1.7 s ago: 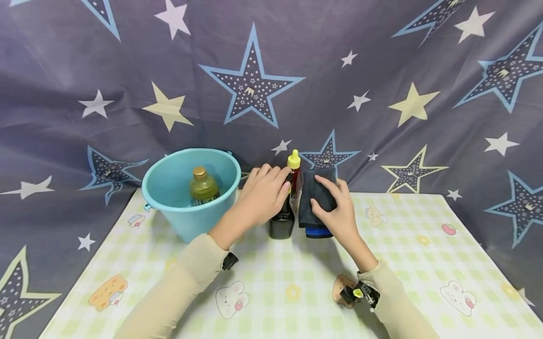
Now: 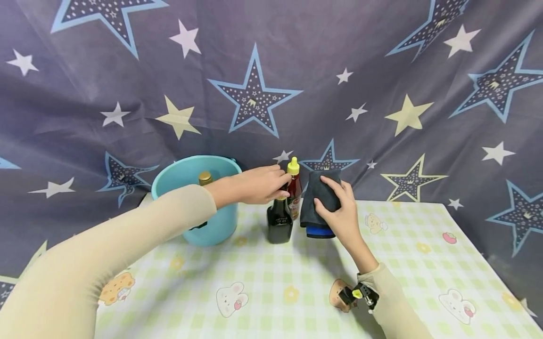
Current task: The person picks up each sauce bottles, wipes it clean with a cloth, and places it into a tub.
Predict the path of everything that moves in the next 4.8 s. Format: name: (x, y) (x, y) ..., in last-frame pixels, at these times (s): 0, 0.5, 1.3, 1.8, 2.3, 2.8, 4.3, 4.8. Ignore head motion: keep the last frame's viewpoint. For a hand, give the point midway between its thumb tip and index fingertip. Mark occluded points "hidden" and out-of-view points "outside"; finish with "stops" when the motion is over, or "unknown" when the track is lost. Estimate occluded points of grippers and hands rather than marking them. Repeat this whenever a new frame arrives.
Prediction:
dark soy sauce bottle: (279, 218) (275, 196) (222, 152) (205, 181) (196, 193) (186, 195) (190, 202) (189, 199)
left hand: (280, 192) (272, 161) (214, 99) (199, 137) (188, 159) (177, 167) (196, 170) (269, 151)

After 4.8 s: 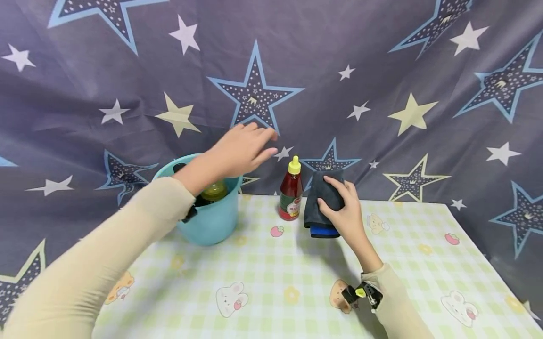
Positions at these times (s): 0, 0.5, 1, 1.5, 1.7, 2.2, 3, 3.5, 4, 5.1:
red sauce bottle with yellow cap: (291, 192) (291, 192) (291, 194) (291, 194) (291, 194) (290, 194) (283, 214) (279, 216) (279, 215) (276, 219)
gray and blue cloth: (322, 203) (325, 202) (327, 201) (326, 201) (326, 201) (326, 201) (324, 203) (323, 204) (321, 205) (301, 207)
left hand: (268, 147) (292, 156) (295, 164) (296, 165) (296, 165) (293, 165) (287, 180) stops
right hand: (314, 188) (317, 187) (319, 186) (318, 186) (318, 186) (319, 186) (316, 187) (313, 189) (313, 190) (292, 192)

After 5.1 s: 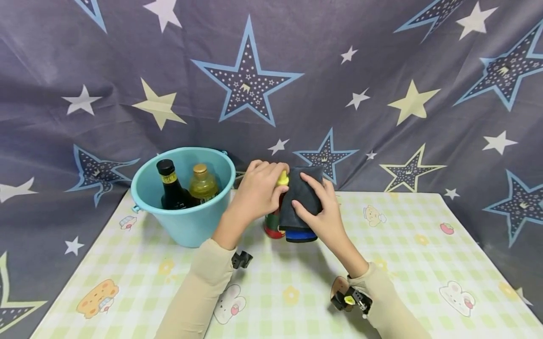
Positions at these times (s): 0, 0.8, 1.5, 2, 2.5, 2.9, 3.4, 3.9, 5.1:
gray and blue cloth: (300, 204) (300, 209) (300, 210) (302, 215) (302, 219) (302, 220) (301, 222) (301, 229) (311, 206)
right hand: (290, 189) (287, 195) (287, 197) (289, 200) (289, 203) (288, 202) (286, 207) (285, 214) (299, 190)

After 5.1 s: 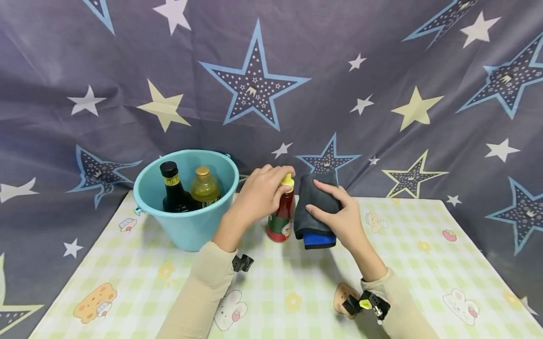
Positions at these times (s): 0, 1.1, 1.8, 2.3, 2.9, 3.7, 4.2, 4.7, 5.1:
gray and blue cloth: (316, 210) (304, 218) (306, 223) (305, 229) (303, 239) (319, 223) (315, 197) (311, 207) (312, 211)
right hand: (304, 193) (290, 204) (292, 208) (291, 212) (289, 223) (300, 205) (297, 183) (292, 189) (292, 195)

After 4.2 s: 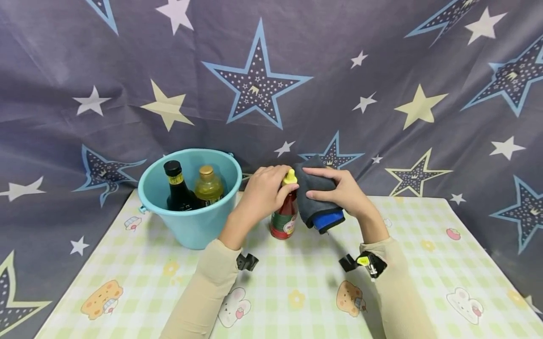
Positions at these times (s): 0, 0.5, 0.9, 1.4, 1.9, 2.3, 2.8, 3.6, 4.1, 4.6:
gray and blue cloth: (317, 196) (314, 205) (314, 210) (316, 218) (318, 222) (314, 229) (314, 228) (309, 199) (301, 203) (303, 206)
right hand: (299, 181) (295, 187) (295, 193) (295, 201) (295, 206) (293, 215) (293, 216) (298, 183) (291, 187) (290, 191)

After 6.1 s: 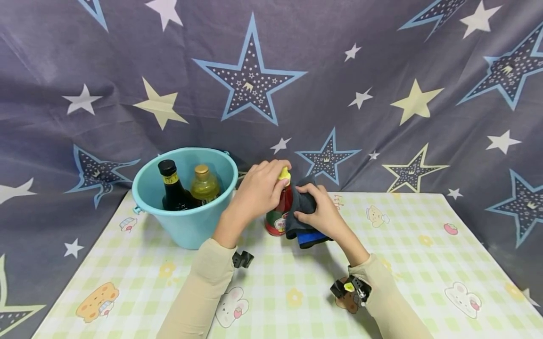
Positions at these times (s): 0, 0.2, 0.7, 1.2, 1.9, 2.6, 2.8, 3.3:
gray and blue cloth: (305, 214) (304, 215) (304, 222) (303, 228) (312, 214) (308, 202) (306, 201) (304, 205)
right hand: (288, 201) (288, 202) (287, 208) (285, 214) (292, 200) (296, 183) (293, 184) (289, 189)

